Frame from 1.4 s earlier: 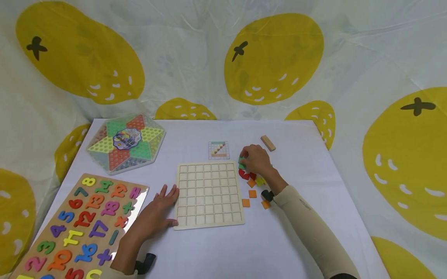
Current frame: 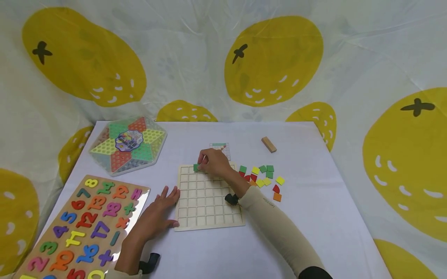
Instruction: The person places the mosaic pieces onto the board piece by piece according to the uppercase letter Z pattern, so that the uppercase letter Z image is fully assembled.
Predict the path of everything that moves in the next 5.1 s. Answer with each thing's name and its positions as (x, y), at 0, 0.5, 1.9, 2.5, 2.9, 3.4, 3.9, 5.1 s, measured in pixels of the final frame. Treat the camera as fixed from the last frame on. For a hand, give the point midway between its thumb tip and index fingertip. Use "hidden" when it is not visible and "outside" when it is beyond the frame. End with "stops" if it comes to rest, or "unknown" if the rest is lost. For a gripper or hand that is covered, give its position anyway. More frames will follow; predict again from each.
green square tile: (243, 169) (243, 169) (242, 169) (233, 167) (214, 167) (200, 170) stops
right hand: (203, 167) (197, 169) (248, 170) (237, 164) (219, 166) (206, 169) (205, 168) (266, 168)

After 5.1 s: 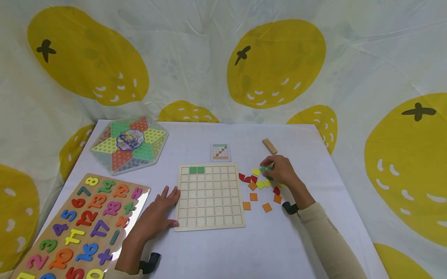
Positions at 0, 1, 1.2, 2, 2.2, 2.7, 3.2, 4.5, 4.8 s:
green square tile: (263, 170) (244, 168) (231, 168) (208, 170) stops
green square tile: (272, 171) (272, 171) (272, 171) (272, 171) (272, 171) (272, 171) (272, 171) (244, 167) (228, 169)
right hand: (266, 170) (249, 165) (237, 166) (214, 168) (214, 168) (241, 164) (272, 166) (250, 165) (233, 167)

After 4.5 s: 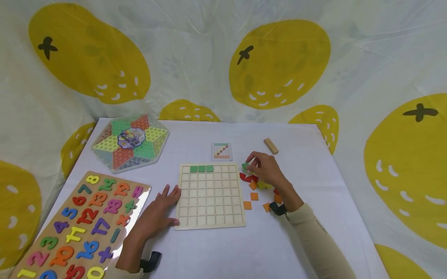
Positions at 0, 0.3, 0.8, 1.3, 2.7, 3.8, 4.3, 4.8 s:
green square tile: (245, 167) (229, 168) (217, 169) stops
green square tile: (272, 178) (272, 178) (272, 178) (272, 178) (270, 178) (252, 171) (228, 168) (225, 168)
right hand: (251, 165) (234, 167) (223, 168) (219, 168) (264, 168) (258, 169) (234, 167) (230, 167)

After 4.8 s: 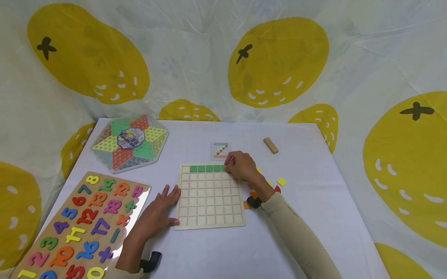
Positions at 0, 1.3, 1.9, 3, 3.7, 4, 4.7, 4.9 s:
red quarter-circle tile: hidden (242, 172) (228, 175) stops
yellow square tile: hidden hidden hidden hidden (257, 171) (253, 169) (225, 174) (219, 174)
right hand: (230, 167) (248, 173) (233, 173) (246, 167) (262, 172) (257, 169) (231, 173) (225, 174)

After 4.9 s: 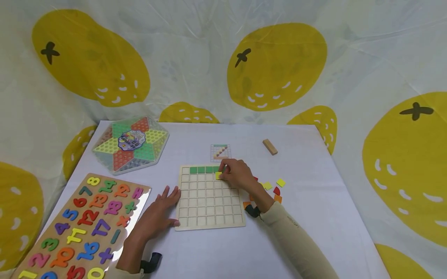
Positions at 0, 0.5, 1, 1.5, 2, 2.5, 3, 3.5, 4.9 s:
red quarter-circle tile: (248, 179) (248, 179) (248, 179) (248, 179) (246, 179) (233, 179) (218, 184) stops
right hand: (224, 175) (222, 177) (239, 173) (254, 178) (251, 179) (237, 178) (222, 182) (221, 185) (265, 185)

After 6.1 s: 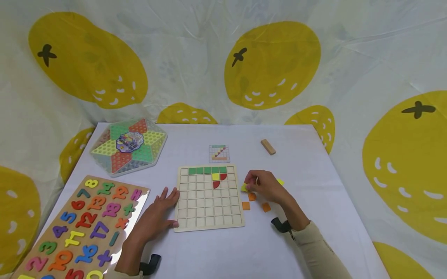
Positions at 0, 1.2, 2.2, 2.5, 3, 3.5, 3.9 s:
yellow square tile: (245, 188) (208, 184) stops
red quarter-circle tile: (253, 182) (253, 182) hidden hidden (252, 181) (243, 177) (224, 183)
right hand: (251, 186) (214, 182) (228, 181) (248, 177) (258, 183) (248, 179) (228, 183)

